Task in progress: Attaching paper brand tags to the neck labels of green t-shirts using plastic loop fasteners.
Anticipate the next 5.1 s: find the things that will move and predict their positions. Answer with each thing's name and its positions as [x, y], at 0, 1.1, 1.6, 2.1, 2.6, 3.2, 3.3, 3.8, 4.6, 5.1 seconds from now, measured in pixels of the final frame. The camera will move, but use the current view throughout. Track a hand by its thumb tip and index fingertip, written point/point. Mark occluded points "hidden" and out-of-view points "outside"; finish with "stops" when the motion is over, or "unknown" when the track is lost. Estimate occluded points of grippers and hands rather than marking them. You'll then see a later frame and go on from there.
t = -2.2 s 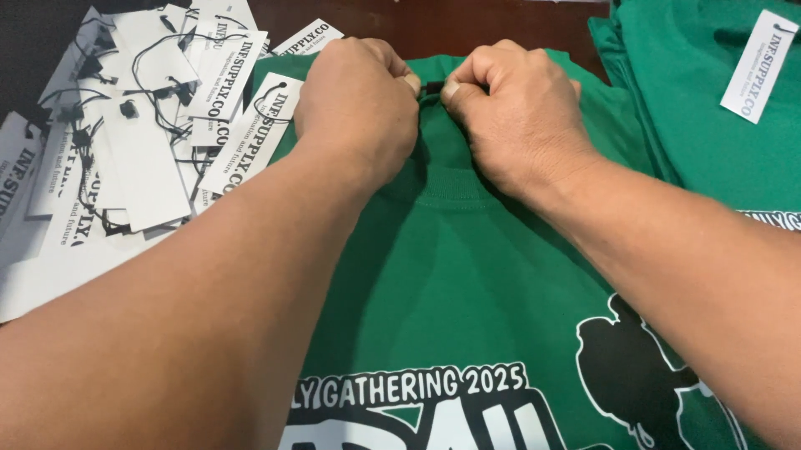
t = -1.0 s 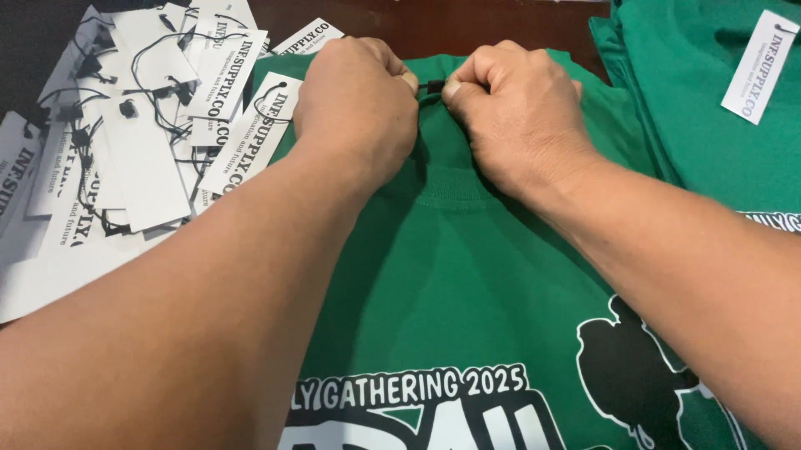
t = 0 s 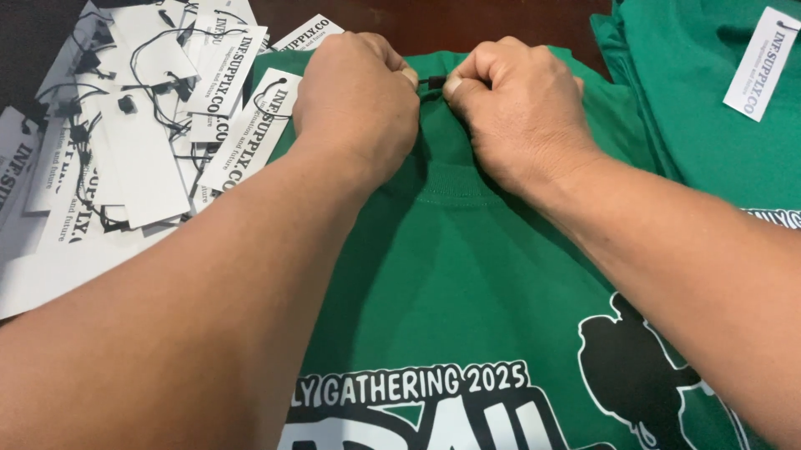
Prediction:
left hand: [401, 77]/[406, 83] [398, 78]/[402, 81] [402, 78]/[404, 87] [400, 82]/[407, 89] [405, 80]/[409, 94] [412, 81]/[413, 98] [414, 77]/[410, 96] [424, 80]/[417, 98] [382, 96]/[410, 90] [424, 78]/[413, 96]

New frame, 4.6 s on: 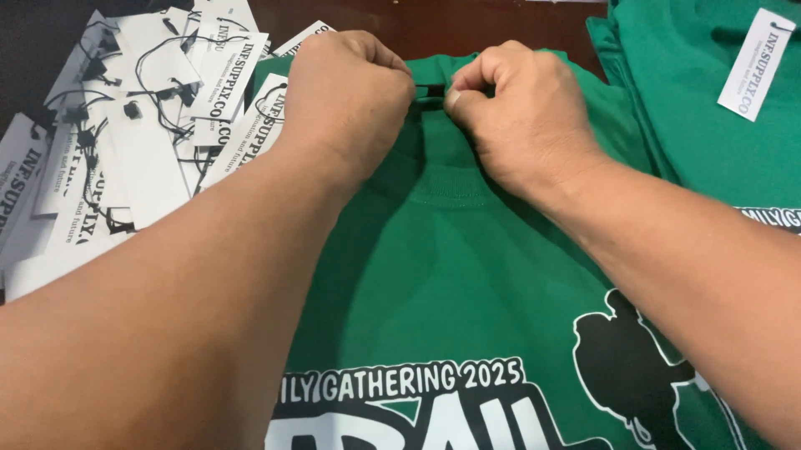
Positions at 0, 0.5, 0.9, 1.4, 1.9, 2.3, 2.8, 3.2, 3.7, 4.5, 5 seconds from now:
white paper brand tag with black string: [249, 132] [254, 133] [256, 134] [253, 134] [255, 133] [255, 134] [274, 98] [257, 149] [300, 122] [327, 119] [327, 119]
left hand: [381, 99]/[408, 93] [423, 81]/[412, 99] [425, 84]/[418, 103] [414, 83]/[414, 96] [433, 82]/[418, 104] [428, 85]/[416, 103] [375, 98]/[399, 89] [418, 48]/[395, 24] [487, 203]/[454, 137] [485, 235]/[436, 180] [480, 227]/[434, 179]
right hand: [459, 98]/[455, 101] [456, 97]/[455, 102] [450, 96]/[453, 101] [459, 91]/[456, 102] [459, 92]/[454, 101] [458, 83]/[457, 95] [519, 57]/[514, 76] [582, 71]/[583, 90] [609, 122]/[608, 137] [799, 106]/[752, 75] unknown

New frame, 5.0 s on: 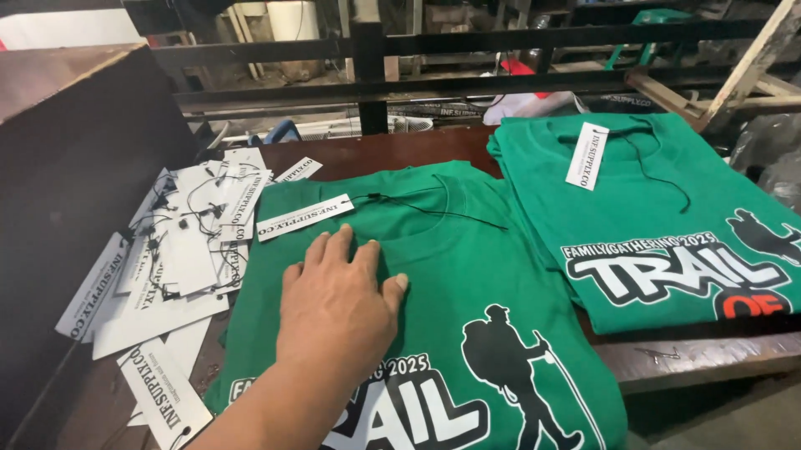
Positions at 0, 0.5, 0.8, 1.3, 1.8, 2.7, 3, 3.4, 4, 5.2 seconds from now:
green printed t-shirt: [419, 312] [419, 312] [419, 312] [419, 312] [419, 312] [413, 327] [410, 325] [410, 319] [379, 279] [420, 301]
left hand: [401, 276]/[374, 250] outside/[503, 318] outside/[509, 336] [518, 430]/[499, 353] [463, 350]/[438, 301] outside/[510, 353] [555, 400]/[503, 350] [470, 389]/[479, 370] [323, 276]/[329, 271] [514, 406]/[505, 322]

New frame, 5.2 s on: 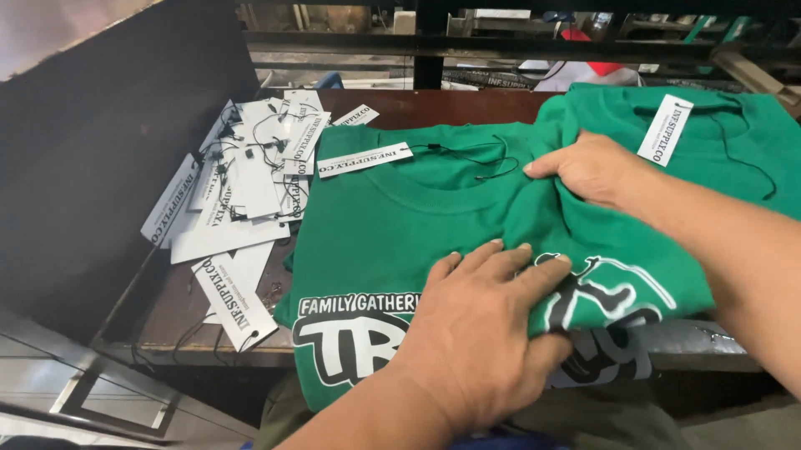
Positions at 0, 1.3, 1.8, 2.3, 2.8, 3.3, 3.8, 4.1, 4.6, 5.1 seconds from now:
green printed t-shirt: [469, 244] [739, 166] [711, 207] [734, 223] [742, 222] [741, 216] [707, 218] stops
white paper brand tag with black string: [364, 160] [578, 79] [564, 119] [571, 122] [541, 99] [544, 101] [541, 102] [543, 102] [543, 102] [514, 147]
left hand: [564, 337]/[563, 263] outside outside [733, 146]/[672, 114] [650, 123]/[596, 112] [647, 121]/[602, 101] [640, 127]/[634, 96] [645, 126]/[635, 98] [643, 126]/[638, 99] [646, 121]/[642, 124]
right hand: [525, 168]/[544, 155] [790, 73]/[791, 51] [744, 128]/[736, 109] [791, 119]/[786, 106] [795, 131]/[789, 115] [795, 129]/outside [695, 105]/[691, 92] [696, 107]/[688, 115] [696, 112]/[692, 122] [695, 123]/[694, 113]

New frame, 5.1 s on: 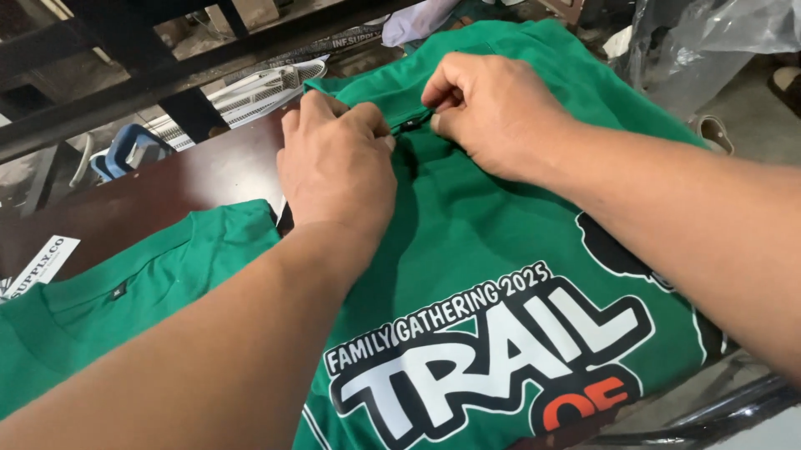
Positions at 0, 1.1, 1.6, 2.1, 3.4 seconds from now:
white paper brand tag with black string: [282, 204] [285, 196] [242, 185] [189, 173] hidden
left hand: [384, 140]/[383, 143] [390, 131]/[384, 140] [304, 148]/[287, 145] [280, 151]/[301, 108] [324, 140]/[329, 111]
right hand: [439, 122]/[432, 109] [428, 112]/[432, 119] [471, 58]/[480, 74] [524, 59]/[528, 72] [457, 135]/[475, 88]

